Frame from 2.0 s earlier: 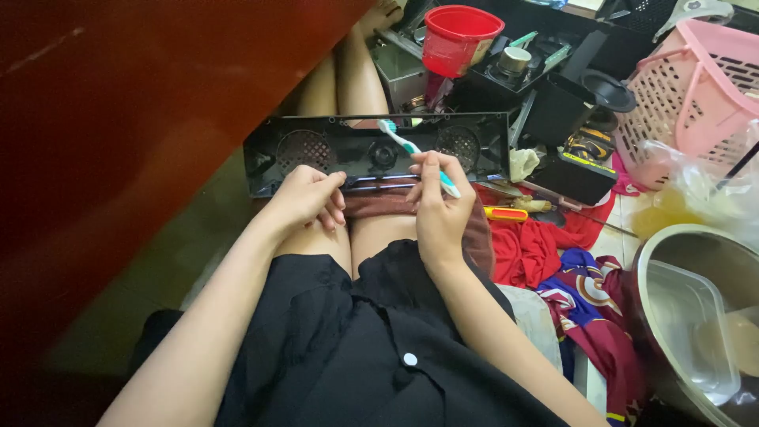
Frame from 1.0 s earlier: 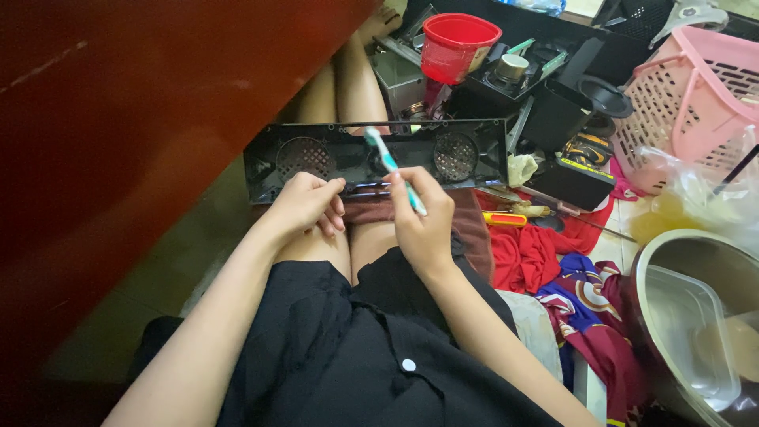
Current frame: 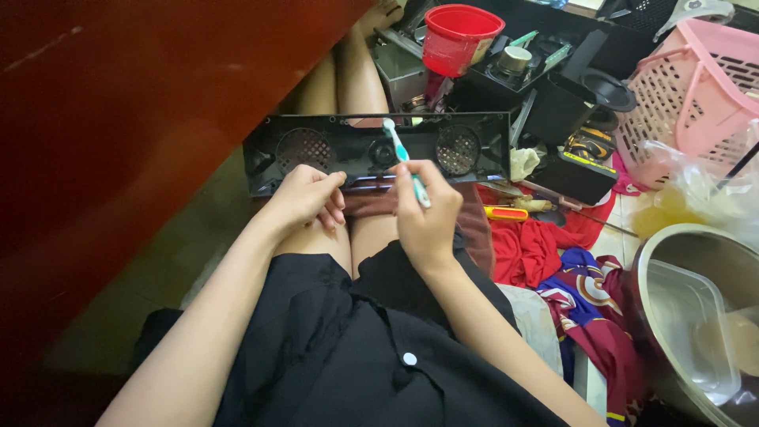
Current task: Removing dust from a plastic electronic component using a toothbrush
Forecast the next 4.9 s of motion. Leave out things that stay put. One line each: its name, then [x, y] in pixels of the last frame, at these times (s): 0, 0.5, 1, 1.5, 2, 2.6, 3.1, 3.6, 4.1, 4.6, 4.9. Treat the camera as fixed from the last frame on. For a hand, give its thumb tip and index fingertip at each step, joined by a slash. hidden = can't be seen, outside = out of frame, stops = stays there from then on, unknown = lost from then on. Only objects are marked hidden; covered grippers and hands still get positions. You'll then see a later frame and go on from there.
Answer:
white and teal toothbrush: [407, 163] [418, 160] [432, 159] [429, 158] [444, 153] [446, 152] [452, 151] [445, 151] [454, 145] [448, 150] [448, 149]
right hand: [404, 167]/[389, 173] [419, 161]/[403, 168] [429, 160]/[416, 167] [430, 163]/[418, 170] [438, 157]/[428, 161] [444, 158]/[432, 161] [452, 155]/[439, 158] [437, 161]/[428, 161] [447, 146]/[437, 148] stops

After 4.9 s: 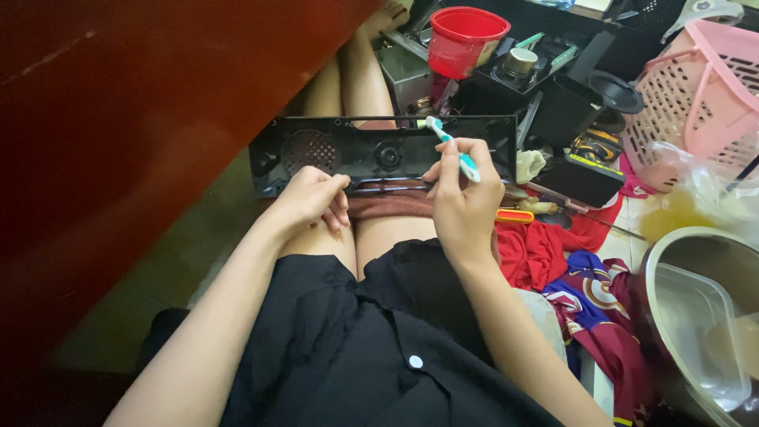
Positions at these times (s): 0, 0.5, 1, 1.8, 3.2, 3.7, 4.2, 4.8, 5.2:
black plastic speaker panel: [385, 155] [386, 156] [386, 155] [386, 156] [421, 126] [432, 130] [482, 124] [476, 144] [477, 134]
white and teal toothbrush: [452, 148] [450, 142] [460, 137] [452, 137] [532, 100] [561, 130] [587, 133] [585, 161] [586, 155]
left hand: [345, 183]/[344, 210] [347, 184]/[344, 210] [347, 185]/[344, 210] [346, 184]/[345, 210] [465, 162]/[442, 78] [448, 163]/[435, 105] [502, 147]/[481, 100] [479, 105]/[471, 65] [433, 51]/[440, 34]
right hand: [455, 144]/[437, 152] [456, 135]/[434, 144] [466, 132]/[444, 137] [452, 140]/[444, 134] [572, 85]/[545, 96] [592, 97]/[595, 120] [621, 96]/[597, 103] [622, 138]/[604, 140] [621, 138]/[601, 134]

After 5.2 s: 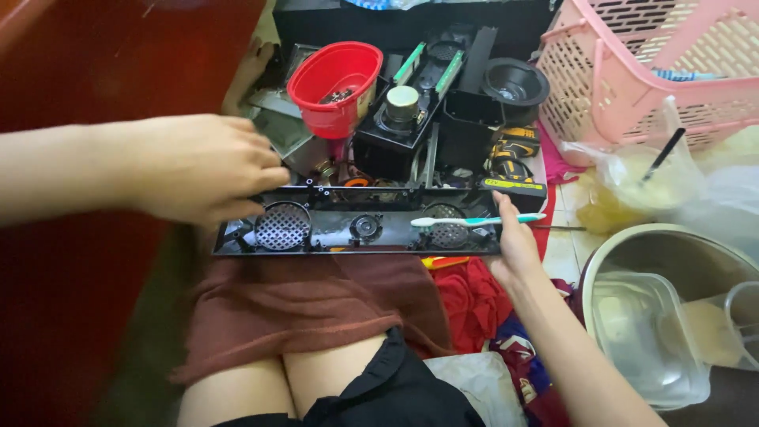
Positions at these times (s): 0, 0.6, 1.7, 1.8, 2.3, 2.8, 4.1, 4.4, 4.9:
black plastic speaker panel: [362, 222] [364, 222] [363, 220] [364, 218] [367, 218] [338, 198] [338, 183] [351, 180] [367, 180]
white and teal toothbrush: [479, 221] [481, 216] [478, 217] [477, 216] [483, 218] [476, 197] [473, 206] [497, 204] [513, 206]
left hand: [249, 212]/[253, 185] [245, 162]/[240, 143] [292, 264]/[334, 160] [300, 281]/[337, 174] [313, 262]/[332, 184] [256, 238]/[301, 151] [271, 209]/[325, 133] [286, 201]/[343, 130] [304, 203]/[357, 132]
right hand: [507, 200]/[490, 190] [508, 195]/[493, 184] [508, 194]/[493, 181] [511, 190]/[501, 181] [512, 185]/[517, 161] [509, 166]/[505, 139] [519, 179]/[502, 159] [565, 170]/[544, 153] [597, 176]/[576, 155]

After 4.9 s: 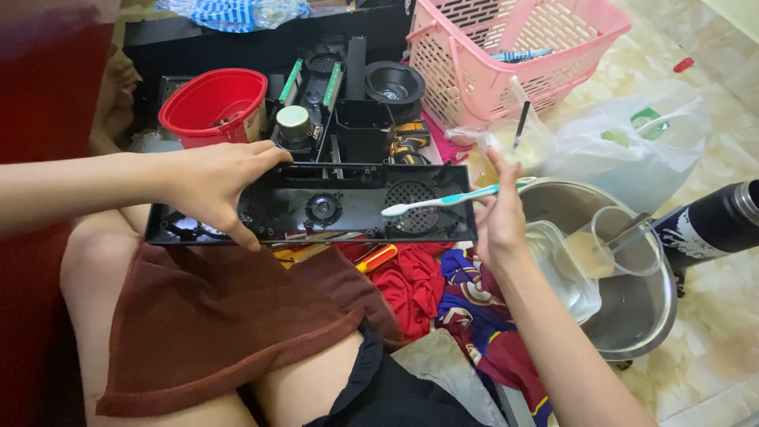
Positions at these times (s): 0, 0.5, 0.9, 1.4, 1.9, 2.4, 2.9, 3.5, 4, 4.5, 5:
right hand: [521, 159]/[496, 142] [506, 158]/[485, 145] [506, 156]/[480, 149] [503, 160]/[478, 154] [513, 163]/[482, 160] [516, 165]/[484, 162] [512, 172]/[486, 169] [506, 170]/[485, 166] [505, 170]/[481, 167] [492, 175]/[472, 173] [496, 177]/[468, 176]

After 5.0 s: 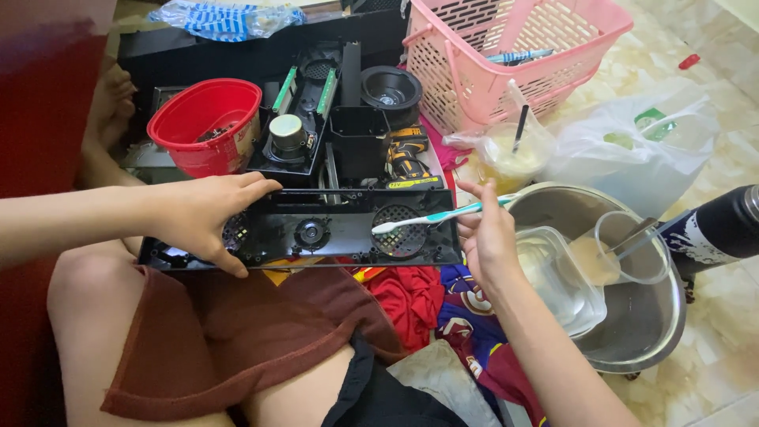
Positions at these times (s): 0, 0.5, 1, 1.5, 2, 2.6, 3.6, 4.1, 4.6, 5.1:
black plastic speaker panel: [305, 230] [306, 229] [315, 228] [340, 231] [291, 309] [240, 331] [181, 344] [187, 343] [178, 356] [187, 337]
white and teal toothbrush: [445, 216] [448, 216] [453, 217] [468, 229] [418, 247] [379, 257] [349, 254] [272, 314] [234, 349] [272, 324]
left hand: [243, 273]/[277, 183] [243, 275]/[279, 183] [247, 272]/[283, 183] [264, 262]/[307, 184] [292, 385]/[234, 274] [288, 374]/[269, 355] [240, 360]/[231, 345] [243, 359]/[230, 340] [175, 369]/[177, 356] [239, 355]/[238, 356]
right hand: [494, 186]/[466, 185] [498, 186]/[468, 182] [495, 188]/[473, 188] [478, 215]/[474, 199] [417, 231]/[409, 218] [398, 222]/[365, 231] [342, 243]/[339, 241] [261, 334]/[252, 322] [247, 358]/[218, 349] [245, 327]/[256, 324]

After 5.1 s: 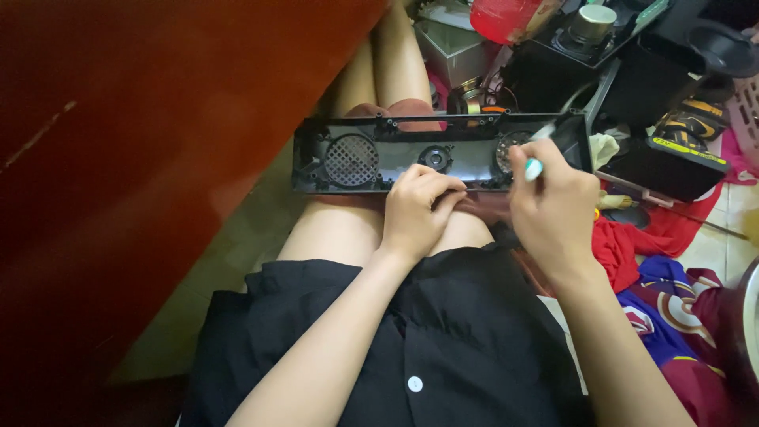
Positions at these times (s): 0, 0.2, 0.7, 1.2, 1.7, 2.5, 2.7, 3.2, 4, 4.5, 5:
white and teal toothbrush: [530, 165] [535, 166] [535, 165] [550, 152] [546, 155] [558, 150] [550, 153] [548, 152] [519, 151] [480, 159] [434, 182]
left hand: [460, 193]/[463, 191] [462, 193]/[462, 191] [464, 191]/[464, 189] [461, 193]/[462, 186] [462, 192]/[463, 187] [462, 192]/[463, 187] [461, 192]/[462, 186] [462, 192]/[462, 188] [463, 188]/[463, 185] [463, 190]/[463, 187] [445, 183]/[442, 177]
right hand: [511, 152]/[513, 161] [514, 149]/[515, 171] [523, 154]/[520, 154] [536, 146]/[540, 150] [539, 146]/[532, 158] [553, 138]/[544, 154] [543, 144]/[536, 153] [542, 143]/[534, 153] [509, 139]/[510, 151] [475, 155]/[470, 168] [429, 174]/[426, 186]

